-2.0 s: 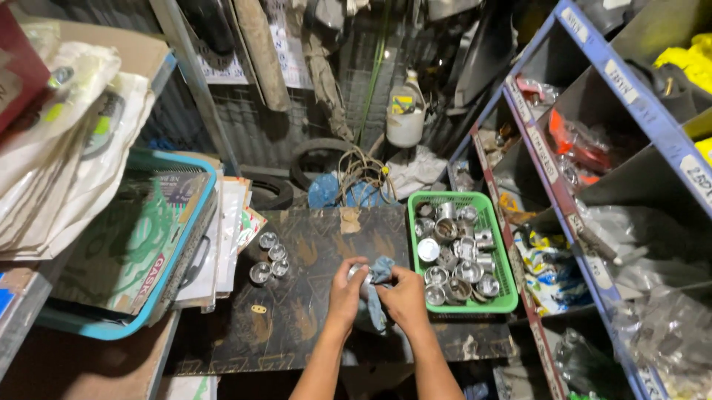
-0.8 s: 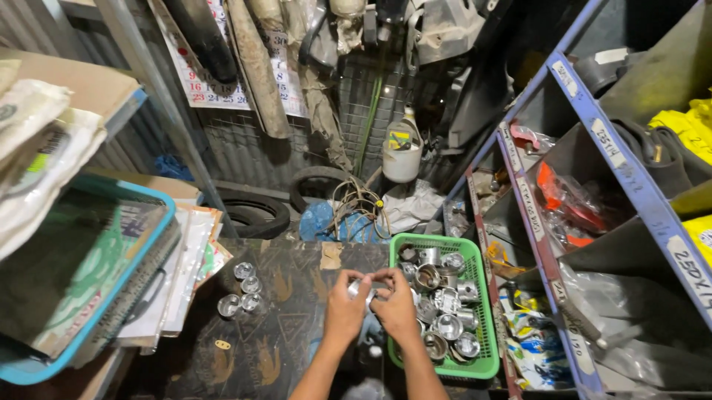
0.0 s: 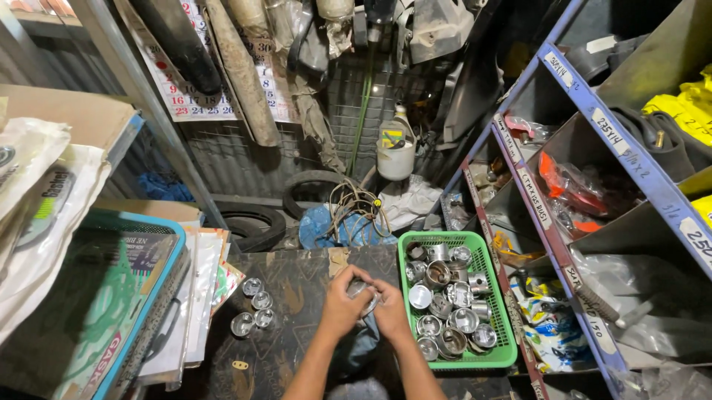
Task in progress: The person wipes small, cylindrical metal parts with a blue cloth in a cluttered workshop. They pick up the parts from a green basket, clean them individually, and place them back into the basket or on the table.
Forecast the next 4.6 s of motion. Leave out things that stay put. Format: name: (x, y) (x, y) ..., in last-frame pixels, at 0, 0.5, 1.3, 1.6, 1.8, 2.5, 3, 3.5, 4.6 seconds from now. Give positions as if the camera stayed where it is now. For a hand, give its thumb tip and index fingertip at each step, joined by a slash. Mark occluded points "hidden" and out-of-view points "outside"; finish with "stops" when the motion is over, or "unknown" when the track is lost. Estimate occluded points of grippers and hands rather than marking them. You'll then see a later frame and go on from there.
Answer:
blue cloth: (360, 337) (357, 338) (366, 322) (362, 320) (362, 318) (350, 291) (359, 310) (361, 324) (358, 315)
silver metal piston: (360, 292) (355, 288) (364, 290) (355, 297) (351, 293) (342, 289) (353, 297) (354, 301) (343, 296)
left hand: (370, 290)/(367, 285) (364, 285)/(362, 279) (366, 281)/(358, 289) (353, 278)/(347, 289) (347, 270)/(344, 280) (329, 269)/(346, 278) (340, 273)/(354, 286) (344, 272)/(351, 287) (341, 276)/(342, 280)
right hand: (366, 294)/(360, 285) (373, 306)/(359, 292) (364, 300)/(371, 292) (367, 306)/(361, 294) (366, 294)/(367, 278) (360, 306)/(361, 269) (363, 286)/(357, 283) (368, 292)/(365, 284) (358, 292)/(361, 290)

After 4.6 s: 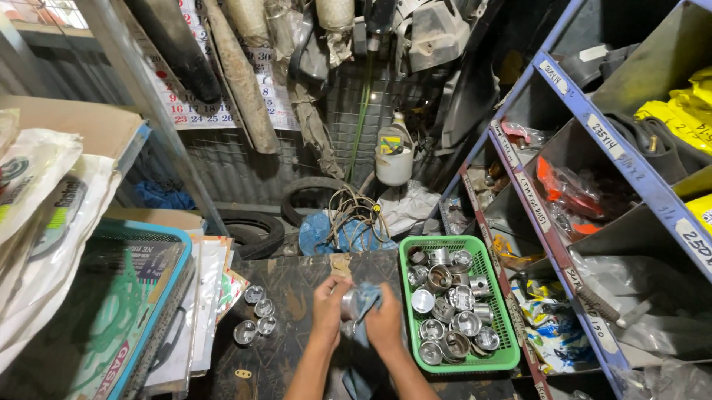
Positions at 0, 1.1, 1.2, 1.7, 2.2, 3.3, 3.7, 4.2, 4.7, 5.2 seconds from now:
blue cloth: (365, 322) (385, 306) (389, 306) (380, 317) (388, 307) (371, 321) (355, 320) (362, 319) (392, 317) (423, 321)
silver metal piston: (349, 303) (367, 298) (370, 299) hidden hidden (346, 302) (337, 300) (345, 302) hidden hidden
left hand: (347, 283)/(348, 287) (377, 291)/(372, 295) (382, 291)/(375, 296) (367, 278)/(369, 287) (372, 283)/(378, 288) (331, 279)/(343, 284) (325, 272)/(339, 280) (335, 273)/(350, 286) (374, 281)/(380, 294) (400, 291)/(412, 297)
right hand: (365, 299)/(367, 296) (386, 294)/(373, 285) (392, 291)/(378, 284) (380, 306)/(372, 275) (386, 296)/(375, 282) (371, 312)/(351, 282) (356, 306)/(347, 287) (370, 311)/(358, 291) (381, 338)/(376, 284) (421, 332)/(407, 300)

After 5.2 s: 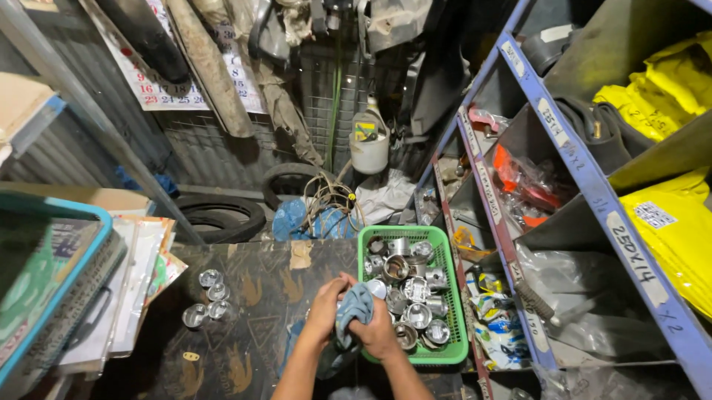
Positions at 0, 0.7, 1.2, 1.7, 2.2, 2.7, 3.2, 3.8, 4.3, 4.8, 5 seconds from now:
blue cloth: (352, 313) (359, 303) (337, 291) (328, 285) (321, 292) (331, 282) (284, 300) (332, 290) (336, 288) (340, 288) (332, 287)
silver metal piston: hidden (340, 303) (298, 277) (292, 287) (281, 285) (304, 296) (274, 292) (298, 279) (303, 280) (294, 281) (286, 279)
left hand: (341, 281)/(353, 288) (331, 278)/(349, 281) (309, 274)/(300, 266) (301, 278)/(300, 281) (289, 272)/(291, 270) (302, 279)/(303, 276) (256, 269)/(275, 268) (294, 274)/(296, 263) (307, 275)/(305, 255) (299, 276)/(300, 261) (286, 272)/(295, 258)
right hand: (347, 324)/(340, 291) (367, 290)/(359, 289) (357, 274)/(325, 261) (323, 287)/(315, 287) (323, 288)/(309, 285) (327, 286)/(327, 272) (265, 309)/(277, 277) (327, 288)/(328, 282) (334, 287)/(338, 279) (328, 284)/(331, 275) (319, 285)/(322, 276)

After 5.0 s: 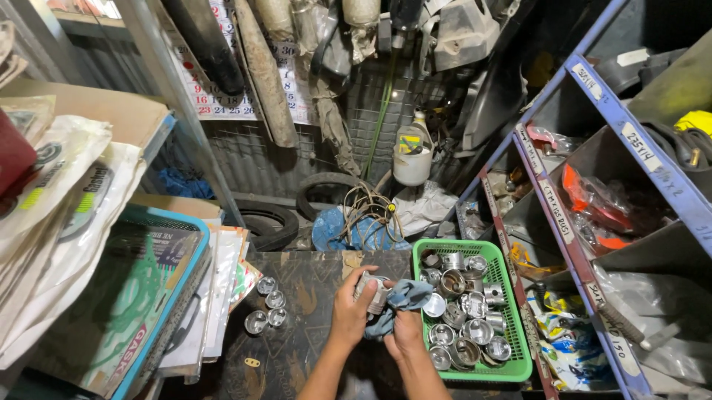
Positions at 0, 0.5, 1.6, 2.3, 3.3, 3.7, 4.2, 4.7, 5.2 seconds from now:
blue cloth: (402, 300) (383, 305) (371, 304) (388, 307) (458, 315) (464, 317) (453, 315) (399, 333) (394, 364)
silver metal piston: (373, 292) (362, 290) (351, 282) (364, 288) (438, 303) (446, 305) (440, 307) (393, 311) (372, 334)
left hand: (375, 285)/(376, 270) (353, 274)/(364, 261) (356, 285)/(351, 265) (349, 277)/(363, 269) (420, 285)/(432, 280) (458, 308)/(445, 284) (435, 301)/(436, 288) (380, 303)/(394, 296) (383, 337)/(377, 314)
right hand: (389, 297)/(390, 288) (382, 302)/(383, 287) (357, 307)/(372, 278) (380, 302)/(384, 294) (441, 319)/(434, 294) (437, 327)/(435, 300) (441, 314)/(443, 305) (392, 344)/(398, 314) (388, 371)/(397, 341)

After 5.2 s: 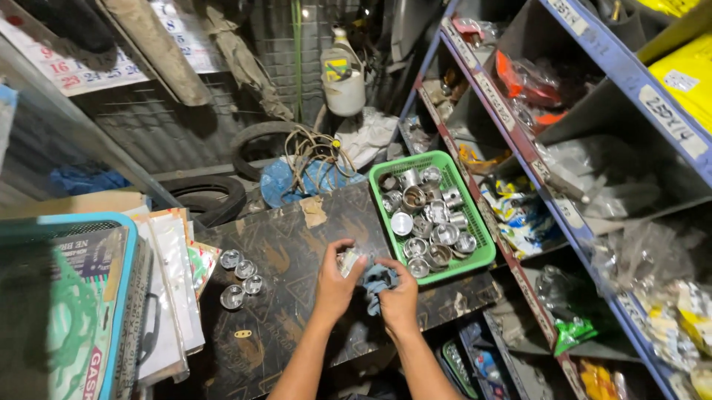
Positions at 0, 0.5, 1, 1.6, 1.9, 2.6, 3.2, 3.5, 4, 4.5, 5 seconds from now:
blue cloth: (378, 282) (373, 284) (387, 267) (385, 252) (429, 232) (437, 212) (396, 192) (341, 240) (274, 295) (279, 303) (287, 311)
silver metal piston: (352, 262) (364, 262) (391, 238) (426, 210) (432, 189) (439, 170) stops
left hand: (363, 262)/(351, 243) (350, 253)/(353, 247) (395, 235)/(387, 225) (431, 214)/(418, 197) (441, 196)/(432, 174) (441, 184)/(432, 150) (397, 190)/(386, 182) (333, 231)/(326, 217) (251, 289)/(246, 279) (264, 297)/(250, 284) (267, 293)/(269, 288)
right hand: (375, 290)/(376, 262) (384, 305)/(381, 257) (408, 266)/(413, 227) (433, 242)/(442, 212) (435, 220)/(447, 190) (438, 202)/(445, 178) (408, 188)/(405, 171) (343, 217)/(334, 209) (257, 283)/(248, 270) (263, 290)/(249, 273) (274, 289)/(267, 284)

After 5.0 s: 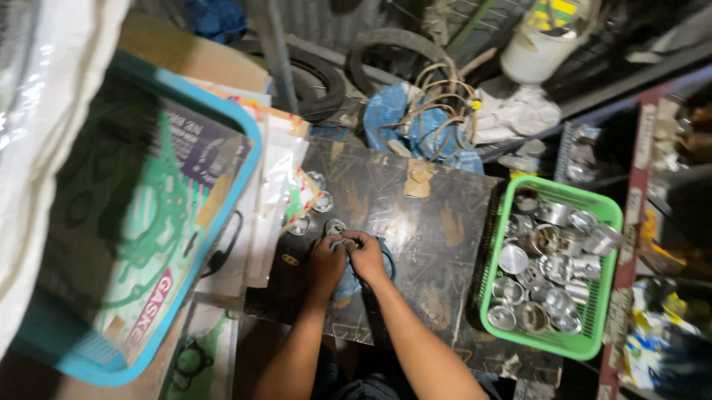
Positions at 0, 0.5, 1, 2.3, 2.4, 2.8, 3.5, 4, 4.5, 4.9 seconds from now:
blue cloth: (348, 276) (438, 256) (503, 310) (592, 322) (599, 312) (510, 274) (491, 267) (498, 271) (501, 282) (510, 289)
silver metal piston: (335, 230) (450, 221) (532, 283) (524, 282) (514, 269) (495, 235) hidden hidden hidden (477, 265)
left hand: (339, 247)/(342, 241) (443, 249)/(457, 241) (537, 311)/(513, 254) (535, 280)/(531, 243) (508, 262)/(504, 244) (503, 250)/(513, 239) (459, 225)/(468, 229) (468, 242)/(467, 258) (490, 249)/(479, 272) (484, 248)/(490, 249)
right hand: (347, 245)/(343, 236) (459, 247)/(472, 238) (536, 301)/(562, 272) (610, 324)/(599, 293) (629, 317)/(619, 292) (515, 304)/(512, 238) (468, 288)/(488, 237) (477, 295)/(492, 247) (496, 292)/(504, 246) (488, 316)/(500, 252)

